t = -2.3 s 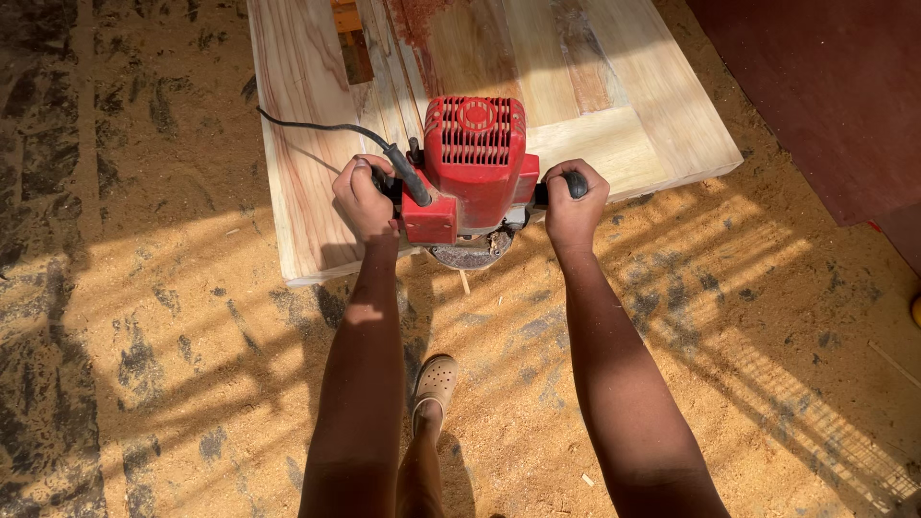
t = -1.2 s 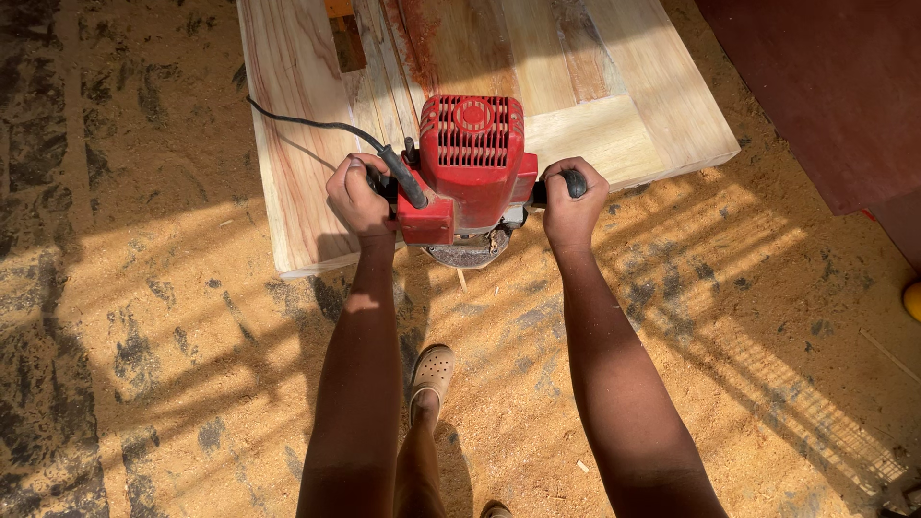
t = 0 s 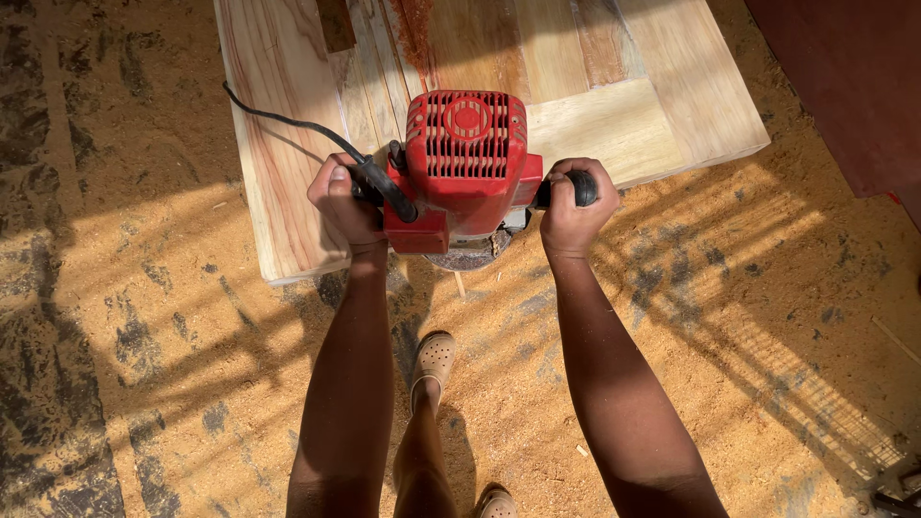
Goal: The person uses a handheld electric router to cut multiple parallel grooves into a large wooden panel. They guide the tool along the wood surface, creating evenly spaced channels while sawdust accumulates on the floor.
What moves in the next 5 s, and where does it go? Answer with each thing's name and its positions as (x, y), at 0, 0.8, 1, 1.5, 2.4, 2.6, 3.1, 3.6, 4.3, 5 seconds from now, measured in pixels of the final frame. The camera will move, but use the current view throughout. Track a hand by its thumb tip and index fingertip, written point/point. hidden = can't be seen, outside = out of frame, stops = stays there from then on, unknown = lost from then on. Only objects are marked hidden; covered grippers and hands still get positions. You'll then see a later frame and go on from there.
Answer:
red electric router: (463, 178) (442, 109) (439, 99) (440, 92) outside outside outside outside outside outside
left hand: (340, 170)/(363, 171) (322, 98)/(348, 102) (321, 89)/(345, 94) (320, 83)/(345, 88) outside/(326, 1) outside outside outside outside outside
right hand: (561, 177)/(554, 172) (543, 116)/(536, 110) (540, 108)/(534, 102) (537, 100)/(532, 96) (505, 7)/(502, 4) outside outside outside outside outside

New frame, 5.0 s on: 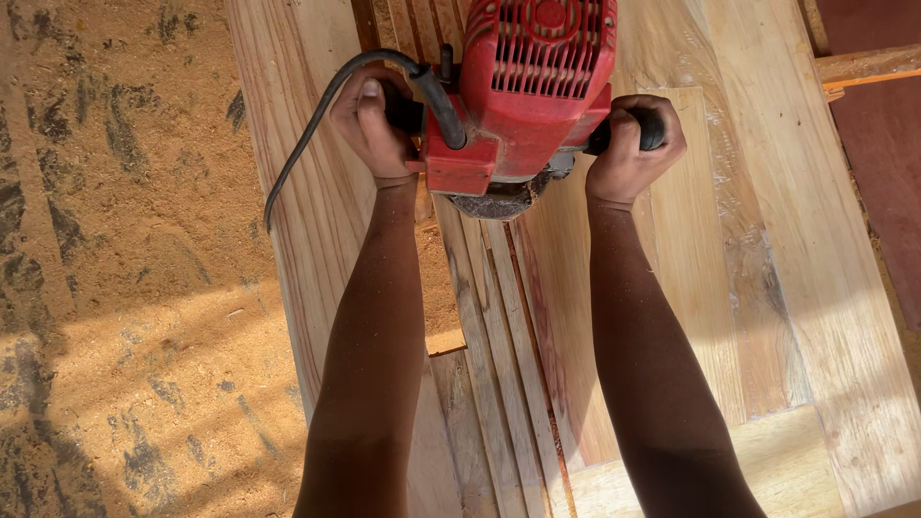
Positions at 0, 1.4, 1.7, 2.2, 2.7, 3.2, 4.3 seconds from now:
red electric router: (521, 108) outside outside outside outside outside outside
left hand: (371, 86)/(400, 92) outside outside outside (203, 227)/(245, 228) outside outside/(593, 17)
right hand: (625, 118)/(618, 111) outside outside (591, 4)/outside (397, 167)/(421, 149) outside/(272, 7) outside

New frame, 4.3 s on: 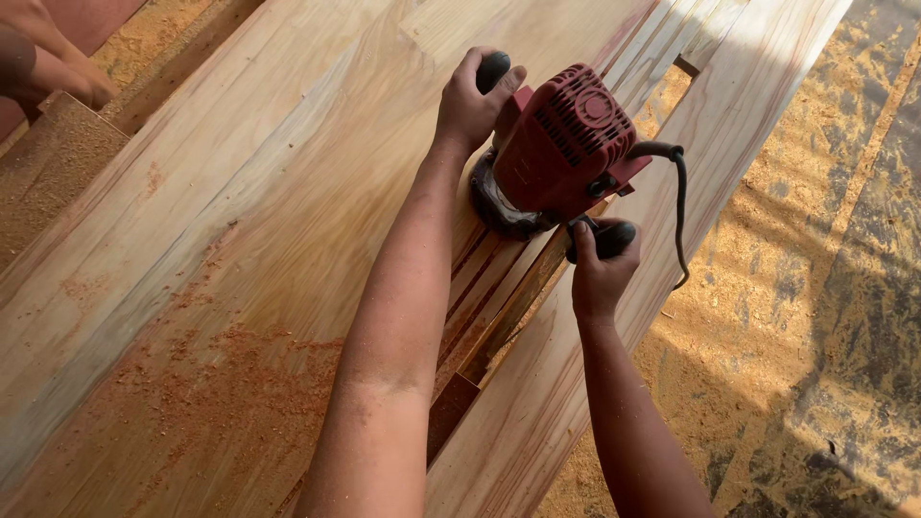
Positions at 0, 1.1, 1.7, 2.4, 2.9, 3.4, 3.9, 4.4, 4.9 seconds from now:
red electric router: (555, 152) (546, 176) (519, 213) (482, 257) (450, 299) (421, 339) (395, 369) (376, 387) (330, 448)
left hand: (523, 68)/(500, 58) (494, 96)/(488, 101) (468, 129)/(455, 120) (433, 176)/(416, 149) (402, 214)/(386, 194) (373, 253)/(357, 233) (350, 278)/(332, 260) (331, 297)/(318, 280) (285, 355)/(272, 339)
right hand: (583, 224)/(597, 226) (574, 245)/(587, 246) (546, 279)/(559, 282) (513, 329)/(526, 330) (485, 370)/(497, 371) (459, 410)/(470, 411) (437, 437)/(448, 438) (421, 454)/(435, 459) (380, 514)/outside

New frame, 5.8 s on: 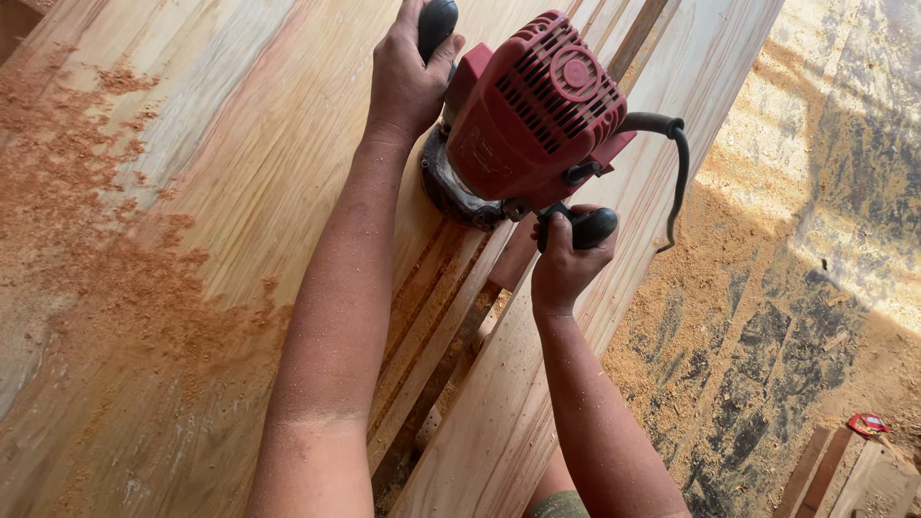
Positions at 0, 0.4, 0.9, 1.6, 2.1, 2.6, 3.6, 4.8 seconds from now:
red electric router: (525, 122) (505, 158) (494, 179) (458, 237) (443, 260) (406, 327) (330, 454) outside
left hand: (459, 34)/(439, 4) (438, 69)/(419, 48) (424, 89)/(403, 65) (389, 146)/(366, 127) (371, 172)/(348, 152) (330, 238)/(308, 216) (243, 367)/(222, 348) (180, 472)/(152, 449)
right hand: (559, 212)/(572, 213) (541, 245)/(554, 246) (531, 265)/(545, 265) (500, 319)/(513, 320) (485, 345)/(499, 345) (452, 407)/(467, 406) outside outside

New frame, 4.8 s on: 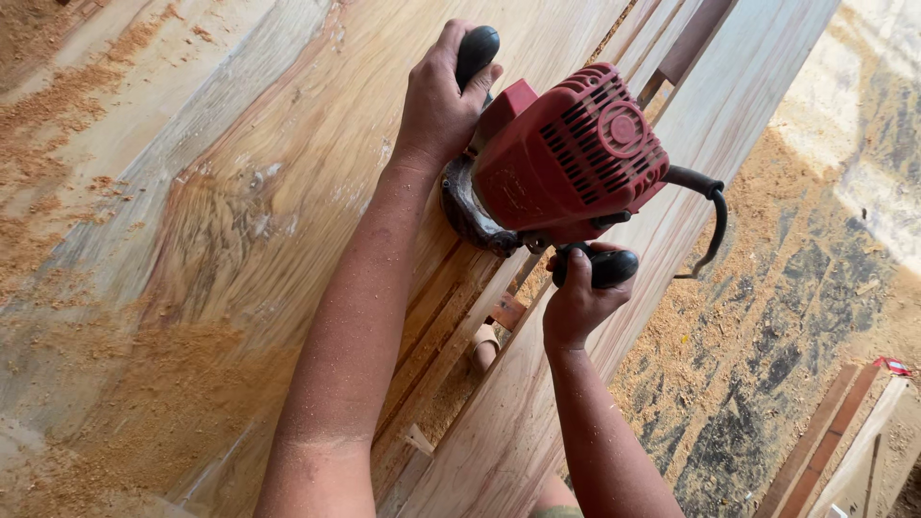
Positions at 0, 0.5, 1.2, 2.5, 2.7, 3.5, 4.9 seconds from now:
red electric router: (555, 161) (539, 190) (505, 221) (485, 248) (470, 271) (416, 349) outside
left hand: (500, 63)/(481, 36) (482, 90)/(462, 55) (449, 121)/(431, 99) (425, 147)/(416, 134) (410, 167)/(401, 157) (342, 247)/(332, 238) (181, 450)/(165, 452)
right hand: (583, 250)/(594, 248) (565, 273)/(580, 272) (541, 301)/(553, 303) (530, 325)/(531, 327) (519, 346)/(519, 347) (463, 421)/(465, 425) outside

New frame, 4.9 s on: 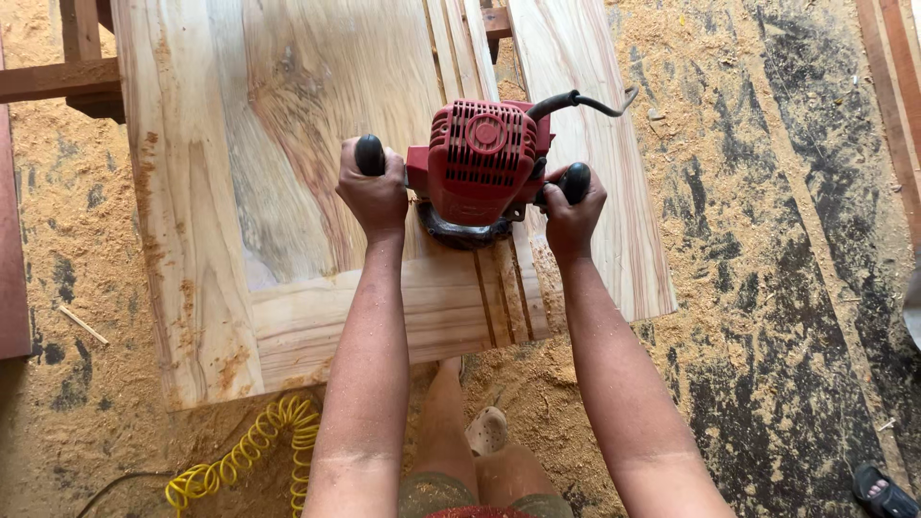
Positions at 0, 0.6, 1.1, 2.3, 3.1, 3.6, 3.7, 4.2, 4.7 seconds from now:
red electric router: (476, 171) (481, 197) (492, 234) (502, 275) (509, 313) (512, 347) (515, 357) (521, 382) (532, 417)
left hand: (383, 149)/(376, 150) (388, 180)/(380, 180) (394, 216)/(390, 219) (405, 261)/(402, 268) (413, 299)/(411, 307) (420, 332)/(417, 344) (420, 341)/(421, 351) (435, 360)/(431, 373) (436, 382)/(438, 379)
right hand: (549, 183)/(550, 181) (554, 210)/(557, 209) (563, 244)/(566, 243) (574, 287)/(577, 288) (584, 322)/(584, 322) (588, 355)/(588, 357) (590, 364)/(590, 365) (594, 387)/(596, 385) (602, 409)/(613, 395)

